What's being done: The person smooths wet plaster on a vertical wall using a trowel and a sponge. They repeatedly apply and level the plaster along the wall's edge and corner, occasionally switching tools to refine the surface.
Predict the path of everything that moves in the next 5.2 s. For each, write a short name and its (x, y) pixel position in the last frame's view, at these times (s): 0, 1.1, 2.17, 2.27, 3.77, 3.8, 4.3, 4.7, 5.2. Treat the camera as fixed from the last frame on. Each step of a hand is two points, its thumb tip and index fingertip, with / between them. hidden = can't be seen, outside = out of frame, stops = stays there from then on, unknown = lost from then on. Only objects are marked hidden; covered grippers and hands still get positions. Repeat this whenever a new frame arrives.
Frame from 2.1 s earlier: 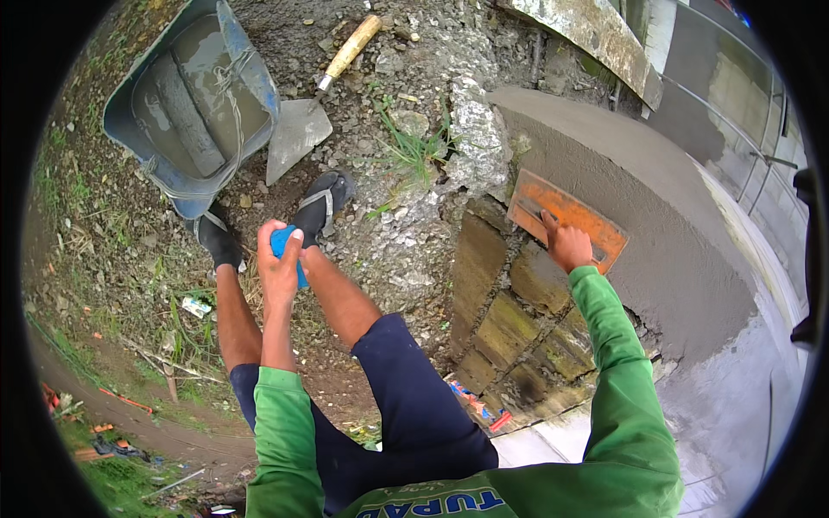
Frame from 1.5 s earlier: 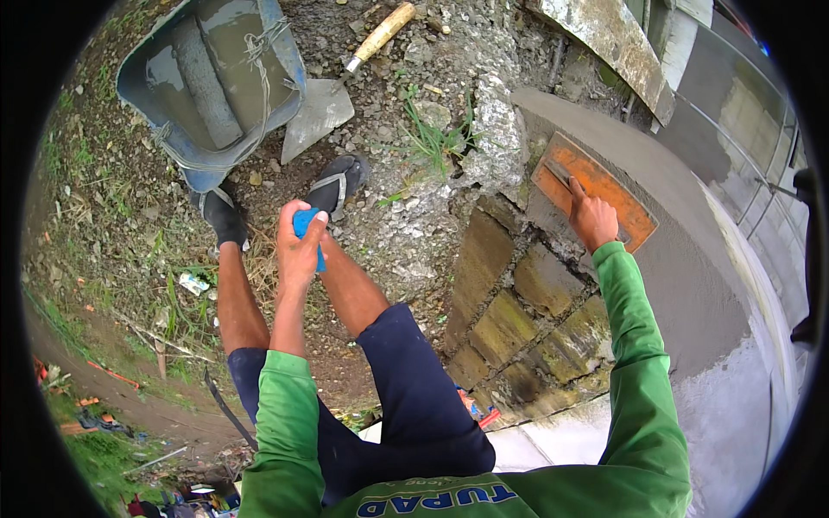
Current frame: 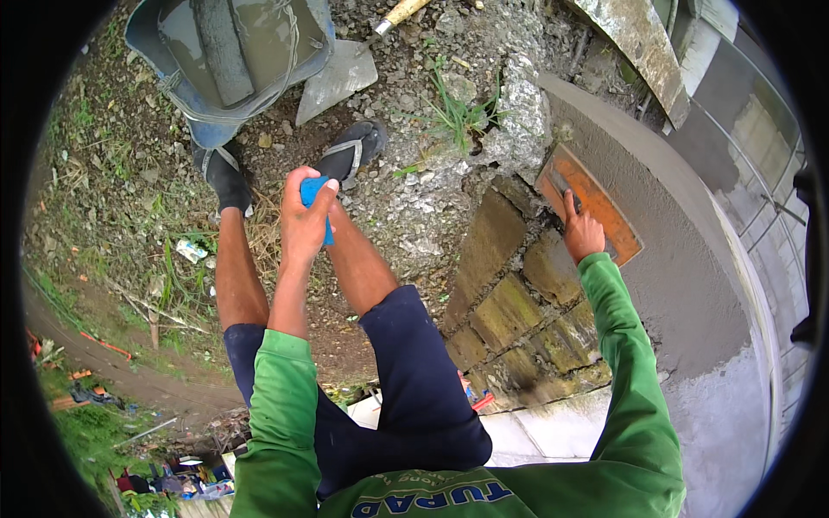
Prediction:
orange plastering float: (589, 205) (624, 228) (593, 232) (626, 270) (598, 375) (615, 369) (591, 252) (589, 243) (611, 271)
blue sponge: (315, 199) (318, 200) (299, 200) (298, 197) (564, 252) (561, 240) (285, 283) (294, 270) (293, 263)
left hand: (331, 182)/(316, 172) (337, 183)/(322, 174) (318, 176)/(304, 169) (314, 175)/(301, 170) (557, 199)/(553, 209) (575, 200)/(568, 208) (278, 245)/(280, 256) (295, 233)/(296, 243) (295, 234)/(295, 247)
right hand: (578, 221)/(573, 191) (614, 240)/(613, 212) (588, 249)/(587, 223) (615, 283)/(614, 256) (597, 385)/(608, 364) (613, 382)/(625, 361) (574, 265)/(572, 234) (571, 248)/(574, 224) (596, 283)/(593, 255)

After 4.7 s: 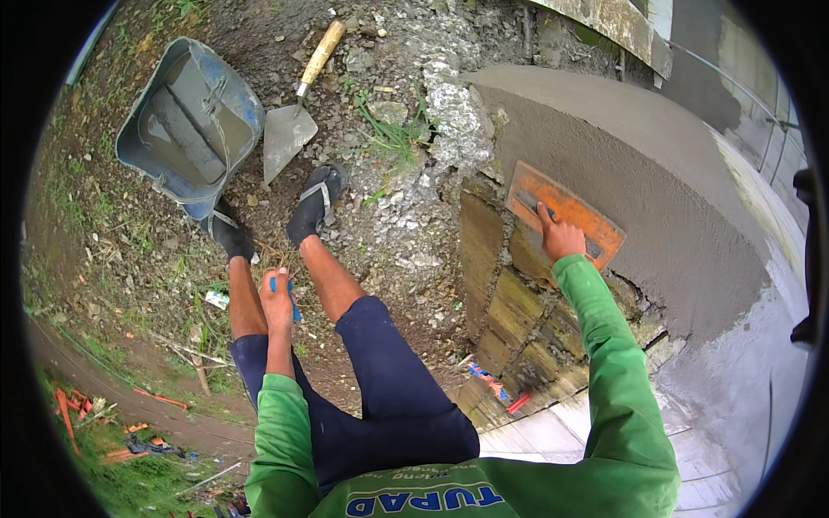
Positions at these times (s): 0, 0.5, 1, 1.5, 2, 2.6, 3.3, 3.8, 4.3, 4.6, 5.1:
orange plastering float: (565, 216) (595, 240) (613, 230) (652, 260) (648, 272) (696, 267) (396, 373) (499, 276) (446, 320) (559, 253) (660, 35)
blue sponge: (288, 298) (288, 294) (297, 293) (302, 288) (274, 293) (122, 423) (67, 382) outside (523, 260) (567, 247) (642, 69)
left hand: (282, 269)/(287, 277) (285, 270)/(288, 280) (294, 268)/(297, 278) (301, 265)/(304, 274) (268, 272)/(271, 278) (109, 402)/(115, 404) (63, 369)/(47, 349) (421, 48)/outside (567, 254)/(496, 251) (603, 247)/(536, 240) (654, 67)/(632, 69)
right hand: (547, 227)/(544, 201) (581, 256)/(571, 228) (595, 237)/(589, 212) (642, 278)/(643, 250) (636, 291)/(641, 263) (677, 280)/(696, 257) (398, 364)/(399, 362) (500, 286)/(502, 261) (452, 314)/(452, 300) (535, 275)/(550, 266) (653, 116)/(672, 161)

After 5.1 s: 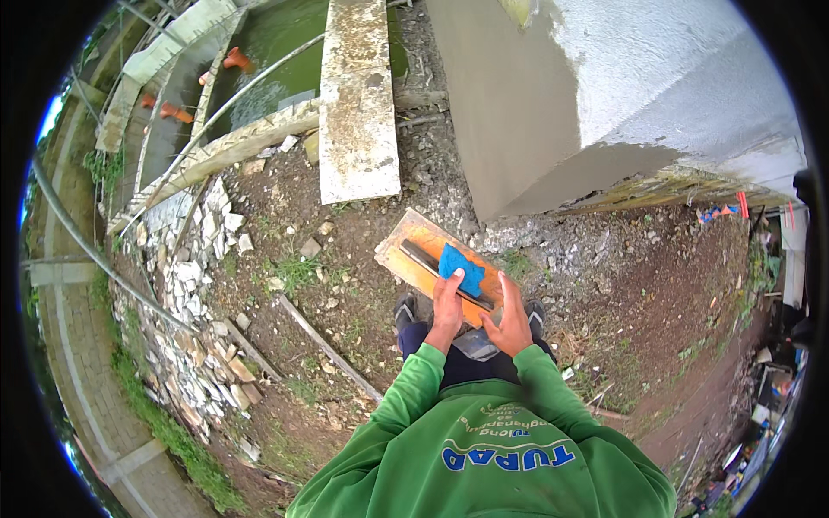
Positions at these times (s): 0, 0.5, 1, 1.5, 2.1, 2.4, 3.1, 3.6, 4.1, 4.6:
orange plastering float: (438, 268) (348, 267) (492, 90) (521, 92) (558, 89) (518, 110) (553, 148) (550, 102) (423, 188) (443, 227)
blue sponge: (461, 269) (455, 276) (497, 417) (426, 437) (343, 449) (343, 442) (351, 435) (387, 405) (417, 249) (415, 252)
left hand: (458, 271)/(462, 264) (358, 272)/(335, 254) (491, 88)/(488, 81) (520, 101)/(518, 91) (549, 110)/(547, 94) (515, 121)/(515, 107) (534, 150)/(540, 130) (547, 115)/(549, 100) (403, 206)/(418, 189) (398, 263)/(430, 241)
right hand: (484, 315)/(503, 272) (450, 289)/(464, 270) (493, 416)/(503, 415) (340, 440)/(346, 443) (343, 447)/(351, 452) (342, 442)/(351, 446) (345, 437)/(357, 443) (383, 413)/(395, 411) (400, 254)/(416, 261) (436, 244)/(433, 246)

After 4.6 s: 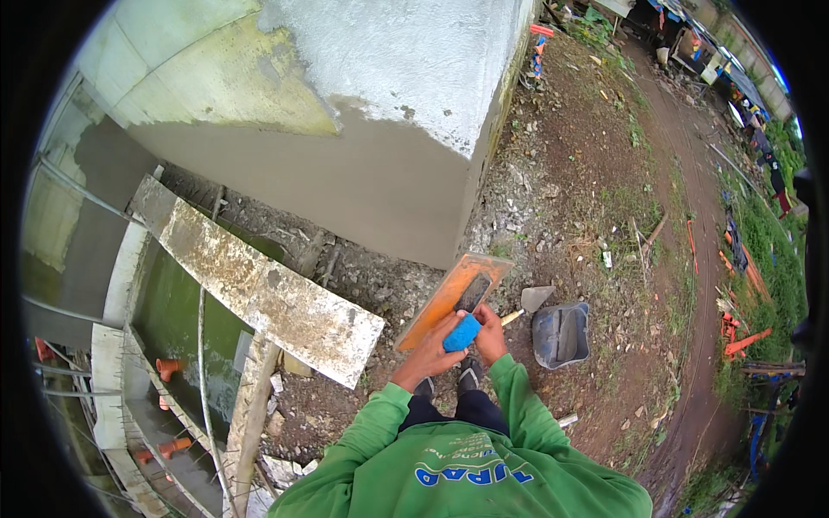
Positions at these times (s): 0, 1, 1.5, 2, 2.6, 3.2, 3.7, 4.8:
orange plastering float: (453, 300) (493, 151) (513, 166) (507, 284) (493, 167) (473, 222) (465, 225) (456, 284)
blue sponge: (461, 333) (376, 494) (374, 499) (353, 517) (366, 387) (397, 334) (400, 339) (445, 333)
left hand: (464, 350)/(459, 316) (386, 490)/(384, 492) (382, 496)/(383, 497) (362, 515)/(363, 517) (378, 393)/(373, 393) (408, 337)/(400, 331) (413, 340)/(400, 332) (446, 330)/(443, 322)
right hand: (463, 313)/(463, 316) (507, 142)/(503, 148) (525, 155)/(522, 164) (508, 279)/(513, 282) (502, 158)/(502, 159) (479, 220)/(479, 220) (466, 227)/(467, 222) (463, 300)/(459, 291)

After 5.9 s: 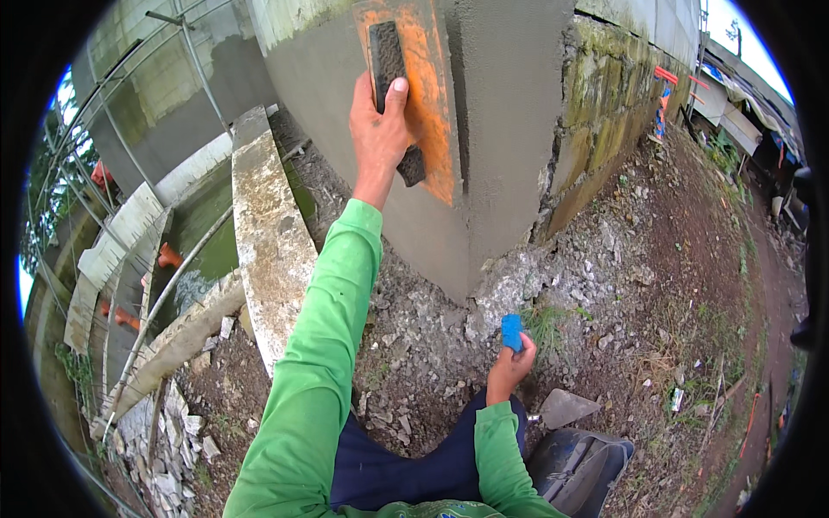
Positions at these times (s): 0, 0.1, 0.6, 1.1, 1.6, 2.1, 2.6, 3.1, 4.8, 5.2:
orange plastering float: (408, 97) (436, 86) (421, 144) (416, 174) (416, 203) (427, 216) (426, 222) (448, 191) (441, 244) (445, 157)
blue sponge: (512, 332) (513, 331) (519, 336) (524, 340) stops
left hand: (398, 83)/(392, 81) (432, 64)/(420, 63) (416, 140)/(408, 137) (412, 174)/(402, 170) (411, 206)/(402, 199) (418, 216)/(408, 207) (418, 224)/(409, 215) (441, 198)/(427, 185) (440, 245)/(429, 241) (439, 163)/(423, 163)
right hand: (509, 342)/(519, 334) (512, 341)/(523, 334) (515, 350)/(526, 342) (520, 351)/(530, 343) (523, 351)/(534, 343) (527, 349)/(536, 343) (522, 350)/(532, 342) (522, 350)/(531, 343) stops

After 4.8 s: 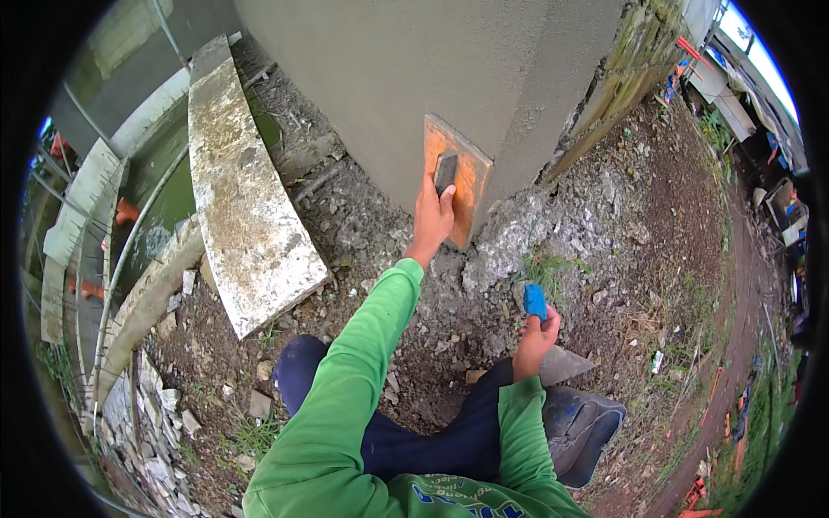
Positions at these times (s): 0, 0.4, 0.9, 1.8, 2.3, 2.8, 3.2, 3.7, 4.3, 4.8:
orange plastering float: (455, 177) (477, 74) (490, 47) (471, 165) (455, 177) (465, 150) (496, 21) (477, 104) (458, 165) (450, 181)
blue sponge: (535, 300) (537, 298) (538, 296) (542, 300) (548, 302) (545, 301) (547, 301) (545, 300) (552, 309) (540, 304)
left hand: (453, 178)/(439, 173) (469, 81)/(447, 78) (478, 30)/(455, 31) (462, 167)/(449, 153) (455, 177)/(442, 164) (461, 151)/(445, 138) outside (475, 109)/(458, 99) (455, 168)/(443, 159) (450, 178)/(439, 170)
right hand: (532, 312)/(541, 305) (534, 310)/(543, 302) (535, 310)/(544, 302) (537, 311)/(545, 304) (543, 311)/(552, 307) (543, 312)/(551, 306) (543, 312)/(550, 306) (544, 311)/(552, 306) (548, 321)/(557, 314) (537, 316)/(545, 310)

